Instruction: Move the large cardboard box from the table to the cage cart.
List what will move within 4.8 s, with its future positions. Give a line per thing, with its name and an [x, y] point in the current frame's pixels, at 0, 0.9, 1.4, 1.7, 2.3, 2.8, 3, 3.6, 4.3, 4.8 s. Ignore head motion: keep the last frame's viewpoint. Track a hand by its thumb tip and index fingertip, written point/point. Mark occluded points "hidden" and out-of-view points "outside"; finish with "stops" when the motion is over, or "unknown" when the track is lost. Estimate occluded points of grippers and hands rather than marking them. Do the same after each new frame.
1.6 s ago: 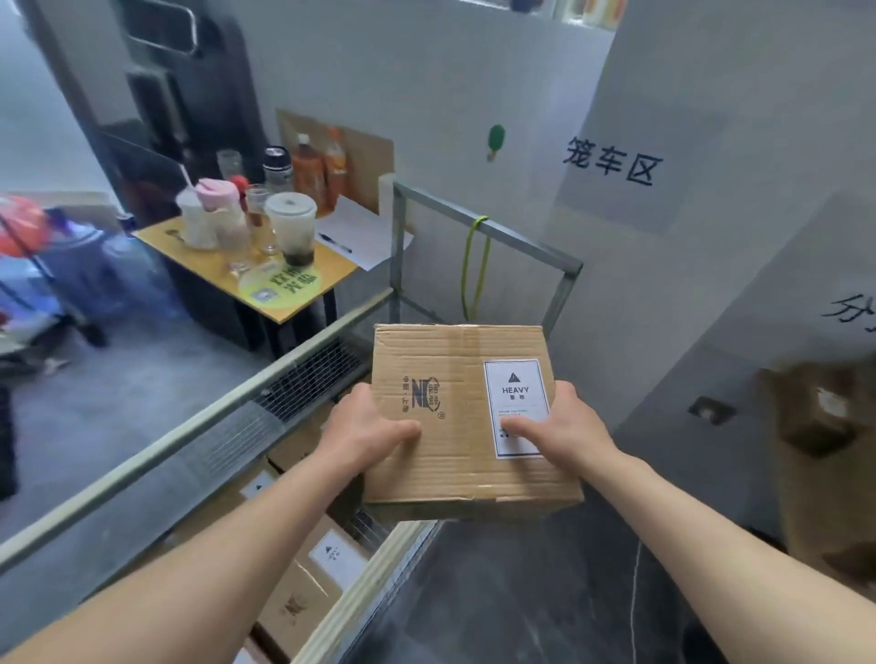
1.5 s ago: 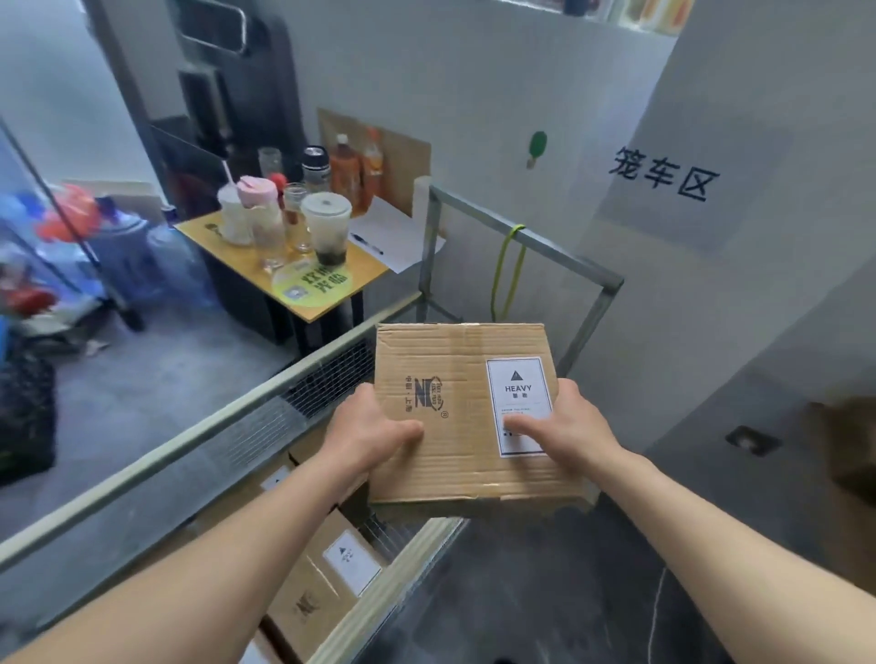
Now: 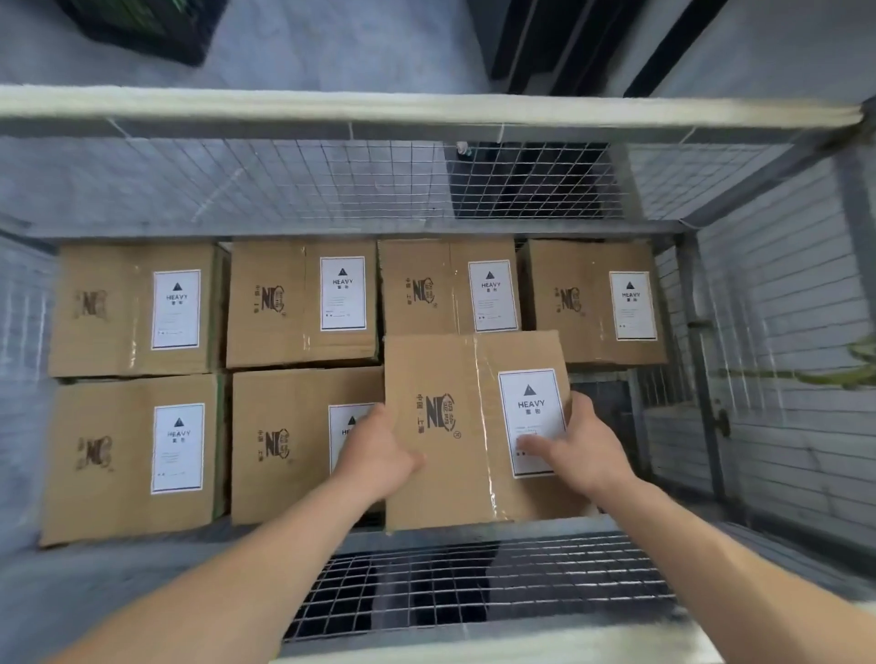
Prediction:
large cardboard box with HEAVY label: [482, 427] [464, 435] [471, 453] stops
left hand: [419, 455]/[403, 423] [411, 456]/[394, 429] [427, 438]/[409, 428] [474, 397]/[450, 345] unknown
right hand: [518, 441]/[559, 403] [511, 447]/[533, 410] [513, 425]/[522, 394] [573, 410]/[603, 373] unknown

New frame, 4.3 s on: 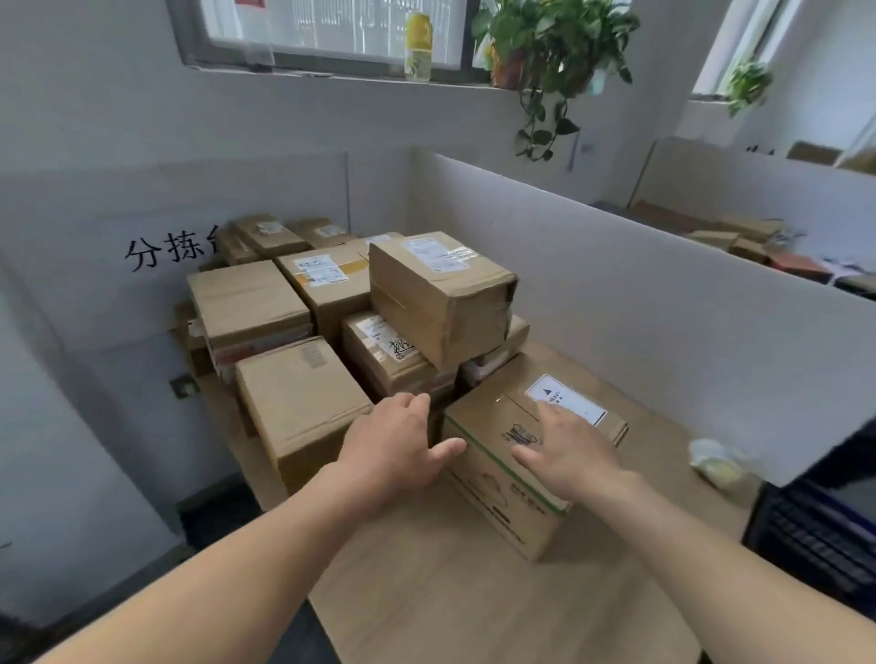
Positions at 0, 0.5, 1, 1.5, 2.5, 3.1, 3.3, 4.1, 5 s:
large cardboard box with HEAVY label and green stripe: [527, 449] [534, 443] [532, 460] [483, 541] outside outside outside outside outside
left hand: [465, 434]/[427, 394] [514, 447]/[479, 432] [508, 466]/[475, 440] [448, 552]/[417, 501] outside outside outside outside outside
right hand: [513, 441]/[534, 426] [559, 431]/[580, 418] [553, 466]/[583, 427] [510, 565]/[555, 521] outside/[247, 651] outside outside outside outside

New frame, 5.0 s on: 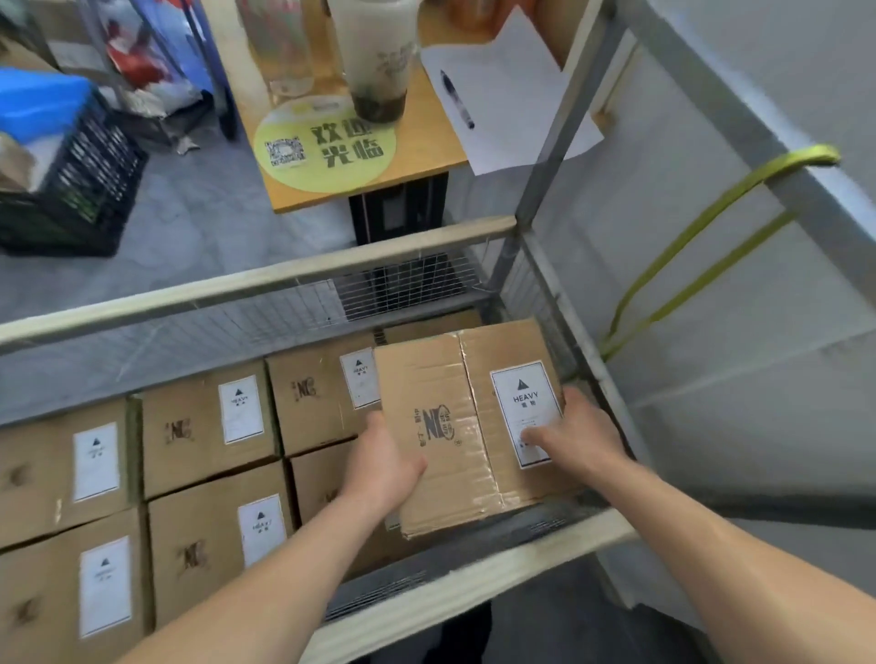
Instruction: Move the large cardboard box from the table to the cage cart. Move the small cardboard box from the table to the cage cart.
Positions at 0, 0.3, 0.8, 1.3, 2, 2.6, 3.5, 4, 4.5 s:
large cardboard box with HEAVY label and green stripe: [476, 424] [496, 446] [487, 437] [489, 440] [476, 458] [467, 466] stops
left hand: [421, 456]/[394, 426] [443, 479]/[429, 454] [445, 464]/[429, 442] [440, 479]/[430, 453] [446, 488]/[433, 470] [425, 415]/[411, 372] outside/[702, 437] unknown
right hand: [522, 434]/[549, 406] [534, 452]/[555, 428] [517, 438]/[534, 419] [516, 448]/[534, 423] [491, 461]/[502, 436] [462, 418]/[487, 383] outside unknown

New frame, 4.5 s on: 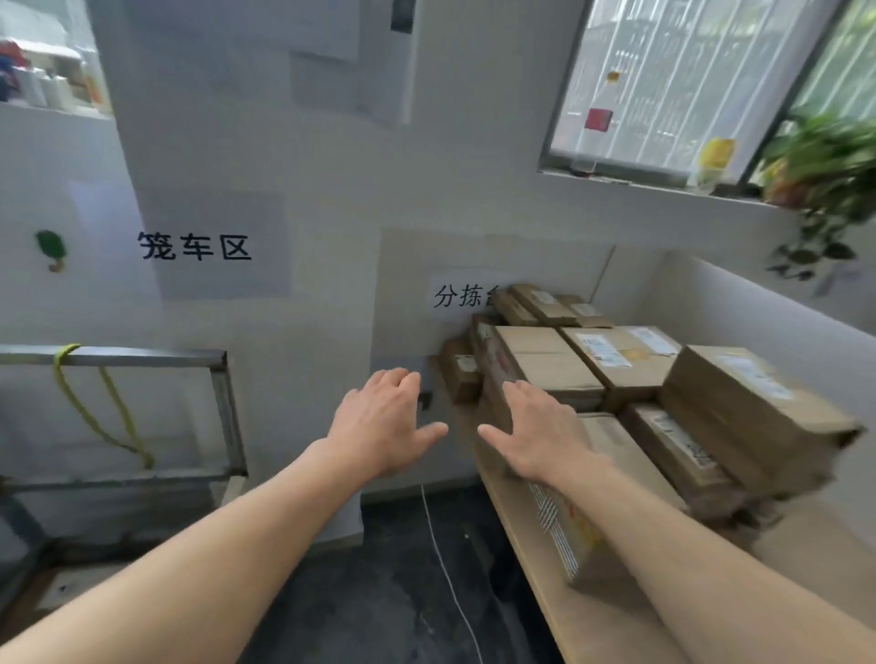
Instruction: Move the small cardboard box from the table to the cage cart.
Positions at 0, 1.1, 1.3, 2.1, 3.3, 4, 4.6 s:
small cardboard box with barcode: [616, 465] [648, 475] [640, 473] [614, 500] outside hidden hidden
left hand: [446, 418]/[415, 371] [617, 476]/[587, 458] [608, 479]/[577, 472] [593, 522]/[553, 498] [27, 611]/outside unknown
right hand: [479, 419]/[504, 379] [648, 480]/[659, 473] [643, 480]/[656, 478] [612, 505]/[632, 492] [51, 577]/[98, 500] outside unknown

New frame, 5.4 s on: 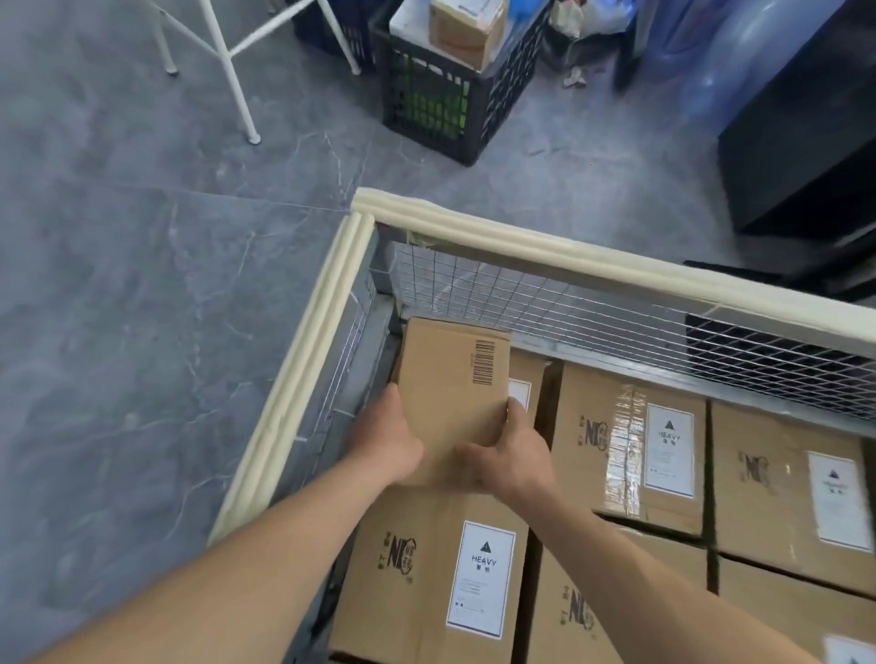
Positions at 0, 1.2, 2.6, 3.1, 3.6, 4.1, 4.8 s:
small cardboard box with barcode: [452, 397] [475, 401] stops
left hand: [413, 441]/[402, 406] outside unknown
right hand: [461, 442]/[494, 411] outside unknown

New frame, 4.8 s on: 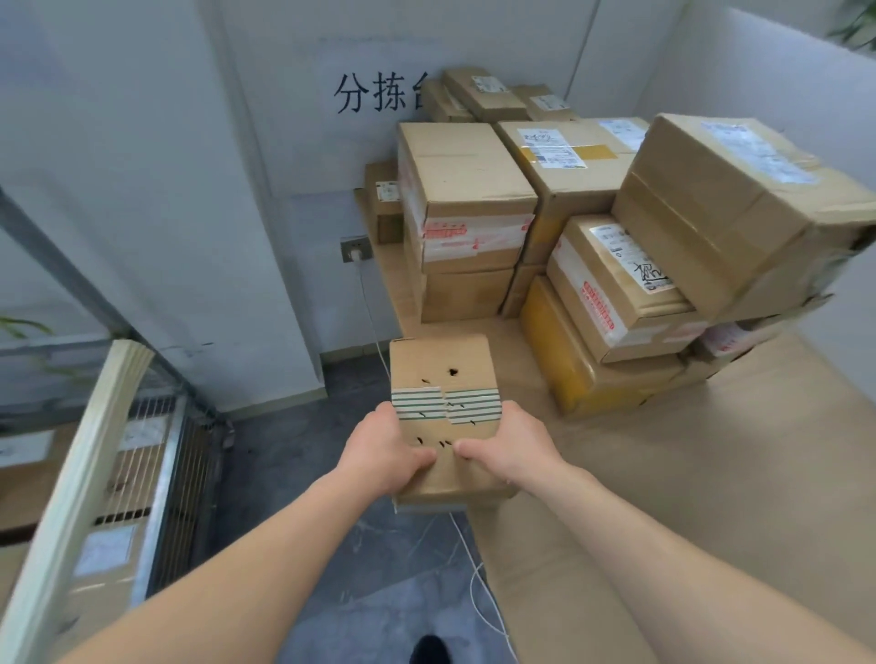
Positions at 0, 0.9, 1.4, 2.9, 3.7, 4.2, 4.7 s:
small cardboard box with striped tape: [446, 415] outside outside outside outside outside outside
left hand: [434, 450]/[404, 418] outside outside outside outside outside outside
right hand: [451, 444]/[488, 420] outside outside outside outside outside outside

